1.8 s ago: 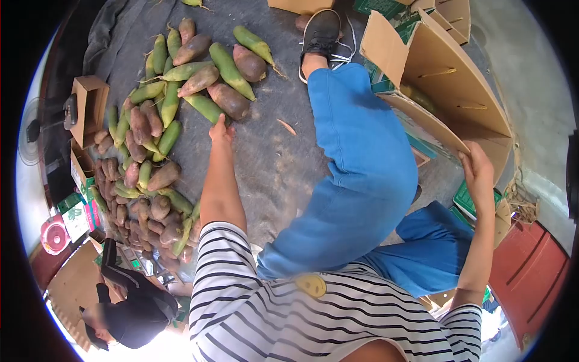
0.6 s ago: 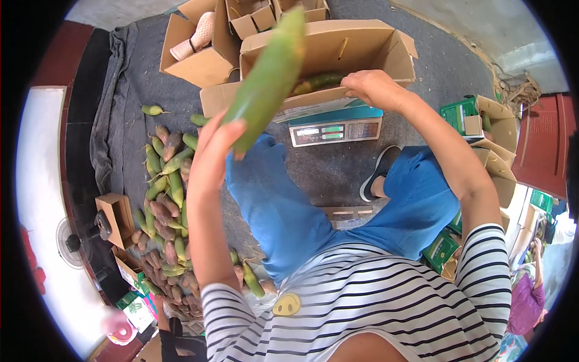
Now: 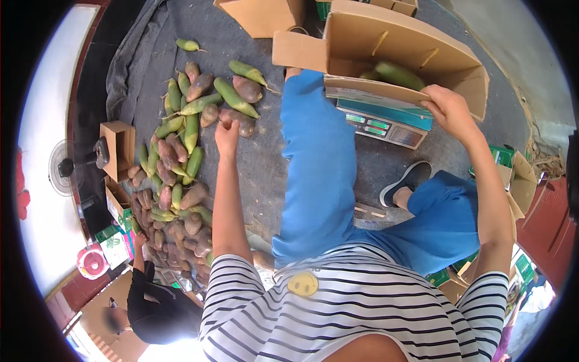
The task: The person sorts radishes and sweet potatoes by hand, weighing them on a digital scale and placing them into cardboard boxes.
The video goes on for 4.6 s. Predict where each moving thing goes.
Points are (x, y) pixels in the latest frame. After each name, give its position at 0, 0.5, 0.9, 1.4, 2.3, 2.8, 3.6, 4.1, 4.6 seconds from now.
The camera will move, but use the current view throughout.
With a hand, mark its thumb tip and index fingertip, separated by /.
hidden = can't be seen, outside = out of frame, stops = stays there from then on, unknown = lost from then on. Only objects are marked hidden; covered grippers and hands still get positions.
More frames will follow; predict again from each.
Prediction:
large reddish sweet potato: (239, 121) (235, 120) (244, 129) (245, 125) (227, 73) (368, 60) hidden hidden (340, 63)
long green radish: (235, 98) (235, 98) (235, 98) (235, 98) (235, 98) (235, 98) (235, 98) (233, 96) (243, 114)
cardboard box with yellow handles: (398, 62) (391, 56) (392, 57) (394, 53) (414, 64) (410, 59) (389, 55) stops
left hand: (235, 119)/(229, 121) (247, 115)/(242, 129) (252, 138)/(248, 145) (258, 123)/(245, 137) (280, 123)/(222, 74) (352, 52)/(341, 21) (260, 121)/(259, 123) (255, 108)/(256, 114) (259, 131)/(262, 139)

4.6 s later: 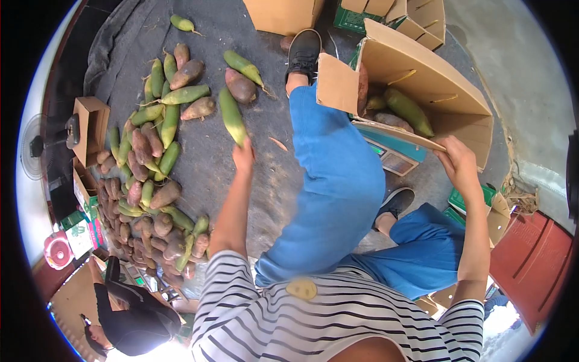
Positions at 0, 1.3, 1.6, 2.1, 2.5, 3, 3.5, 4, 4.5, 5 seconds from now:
long green radish: (233, 116) (279, 180) stops
purple sweet potato: (240, 86) (239, 95) (255, 165) (259, 186) stops
small green radish with long root: (242, 66) (242, 66) (242, 66) (242, 66) (243, 69) (246, 147) (369, 116) (427, 129) hidden hidden
cardboard box with yellow handles: (421, 95) (420, 93) (419, 94) (420, 94) (421, 95) (428, 101) (436, 113) (427, 115) (424, 111) (421, 105)
left hand: (247, 137)/(249, 145) (249, 102)/(228, 107) (265, 183)/(242, 174) (272, 97)/(272, 97) (259, 91)/(261, 94) (227, 159)/(224, 156) outside (276, 161)/(262, 140) (262, 261)/(261, 257) (206, 251)/(197, 249)

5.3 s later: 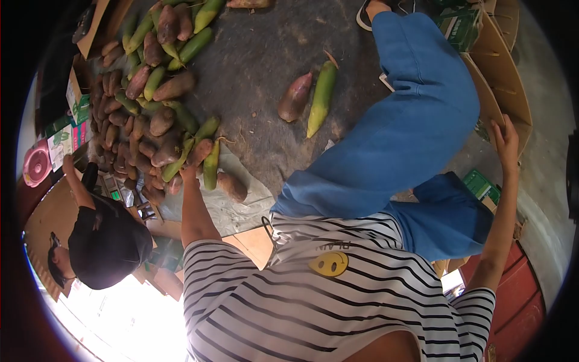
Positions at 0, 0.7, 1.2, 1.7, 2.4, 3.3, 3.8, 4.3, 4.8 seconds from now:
purple sweet potato: (295, 98) (295, 98) (295, 98) (295, 98) (295, 98) (295, 98) (295, 98) (295, 94) (305, 54)
small brown sweet potato: (201, 151) (248, 88) (272, 90) stops
smooth green radish: (211, 165) (211, 165) (212, 165) (247, 143) (275, 135) (487, 95) stops
cardboard box with yellow handles: (498, 81) (498, 80) (499, 81) (498, 81) (497, 82) (502, 97) (493, 97) stops
left hand: (193, 162)/(184, 159) (199, 168)/(196, 171) (201, 179)/(205, 182) (271, 127)/(273, 123) (274, 153)/(263, 142) (539, 89)/(548, 70) (295, 96)/(282, 85) (313, 108)/(283, 103) (350, 80)/(325, 59)

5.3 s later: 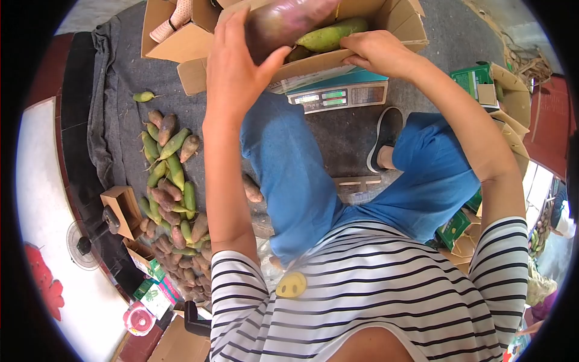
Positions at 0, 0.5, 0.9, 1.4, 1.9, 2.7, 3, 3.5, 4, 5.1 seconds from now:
long green radish: (269, 162) (269, 162) (269, 162) (269, 162) (267, 151) (158, 175) (154, 51) (270, 44) (314, 50) (307, 48)
purple sweet potato: (285, 22) (294, 48) stops
small brown sweet potato: (252, 188) (252, 188) (251, 184) (228, 119) (198, 126) stops
cardboard box with yellow handles: (321, 36) (316, 52) (312, 50) (307, 45) (308, 41) (319, 38) (324, 44) (320, 49) (323, 47) hidden
left hand: (279, 44)/(242, 4) (231, 173)/(216, 174) (261, 184)/(247, 191) (234, 125)/(229, 131) (280, 154)/(272, 160) (147, 188)/(132, 190) (102, 113)/(97, 85) (340, 16)/outside (341, 11)/outside (294, 17)/(282, 5)

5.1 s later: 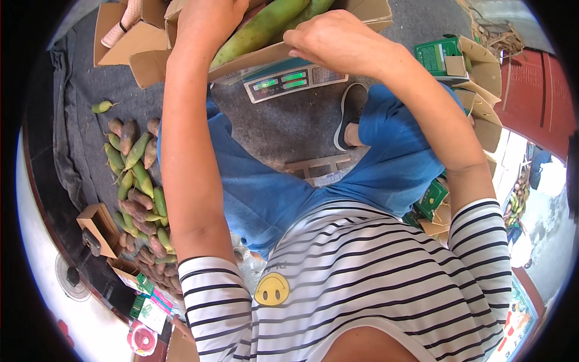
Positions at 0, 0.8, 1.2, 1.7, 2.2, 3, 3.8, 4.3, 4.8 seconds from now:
long green radish: (260, 29) (278, 14) outside (139, 119) (161, 105) stops
cardboard box with yellow handles: hidden (278, 22) (269, 18) (275, 15) (276, 17) (281, 19) (272, 8) (272, 4) (279, 8)
left hand: outside (270, 39)/(255, 14) outside (140, 112)/(138, 115) (77, 73)/(74, 74) (286, 22)/(275, 10) (277, 28)/(267, 5) (278, 26)/(270, 2) outside

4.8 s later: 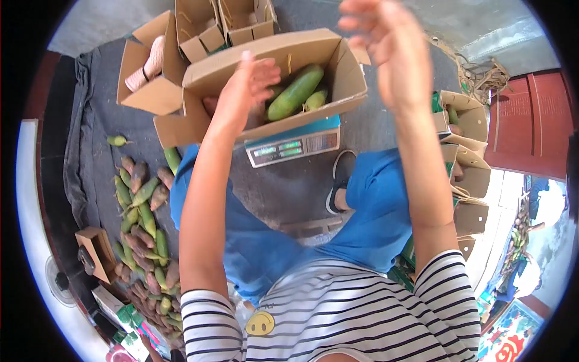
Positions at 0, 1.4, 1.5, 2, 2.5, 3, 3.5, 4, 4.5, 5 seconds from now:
left hand: (251, 57)/(271, 64) (225, 64)/(229, 62) (224, 64)/(228, 62) stops
right hand: (406, 9)/outside (343, 42)/(328, 38) (341, 43)/(327, 39) (338, 45)/(324, 39) (341, 44)/(327, 39) (342, 44)/(331, 39) (348, 44)/(333, 39) (348, 43)/(333, 38) (350, 41)/(335, 35) (357, 38)/(342, 32)

